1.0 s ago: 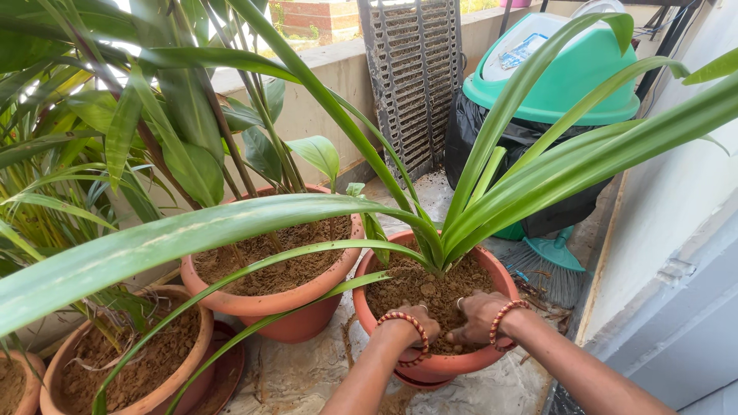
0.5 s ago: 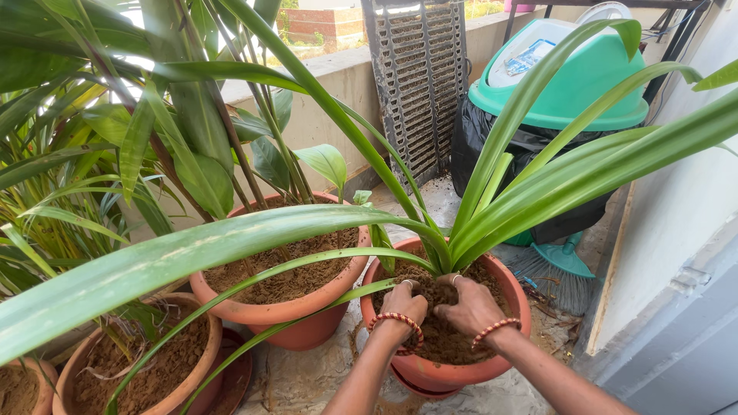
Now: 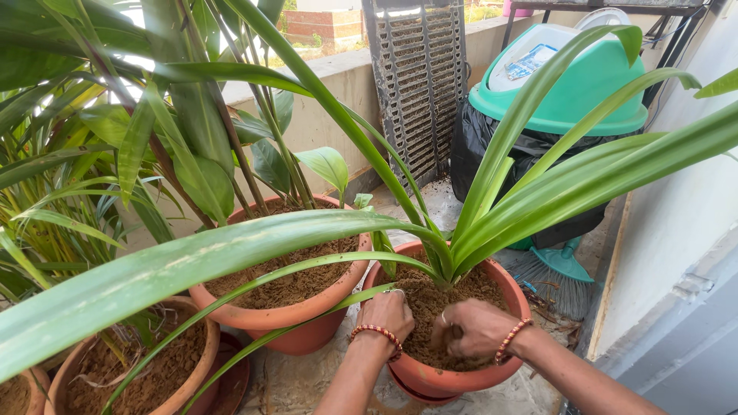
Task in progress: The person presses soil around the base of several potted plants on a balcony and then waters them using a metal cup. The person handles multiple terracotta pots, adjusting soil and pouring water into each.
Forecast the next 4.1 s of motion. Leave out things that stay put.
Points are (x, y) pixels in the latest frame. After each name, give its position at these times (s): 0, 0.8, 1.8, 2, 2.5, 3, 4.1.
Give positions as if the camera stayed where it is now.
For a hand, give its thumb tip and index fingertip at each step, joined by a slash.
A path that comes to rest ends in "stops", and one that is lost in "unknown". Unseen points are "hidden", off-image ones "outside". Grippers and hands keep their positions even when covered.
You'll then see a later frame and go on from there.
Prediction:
left hand: (401, 304)/(397, 309) (392, 318)/(397, 288) (419, 330)/(405, 294) (424, 313)/(409, 288) (435, 317)/(408, 293) (410, 298)/(404, 298) (310, 388)/(301, 383)
right hand: (454, 349)/(436, 340) (407, 338)/(400, 317) (435, 338)/(413, 310) (460, 329)/(448, 308) (470, 328)/(468, 294) (411, 339)/(402, 328) (323, 401)/(331, 380)

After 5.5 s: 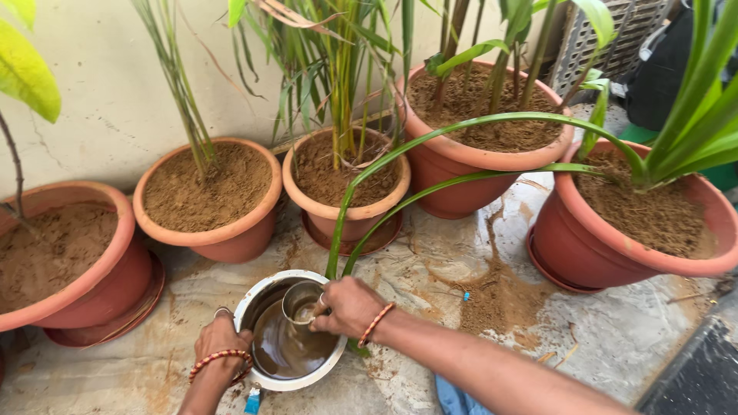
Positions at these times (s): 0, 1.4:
small steel cup: (303, 303) (665, 198)
steel water pot: (289, 331) (536, 235)
left hand: (246, 333)/(228, 328) (492, 194)/(478, 190)
right hand: (315, 332)/(319, 315) (675, 170)/(667, 182)

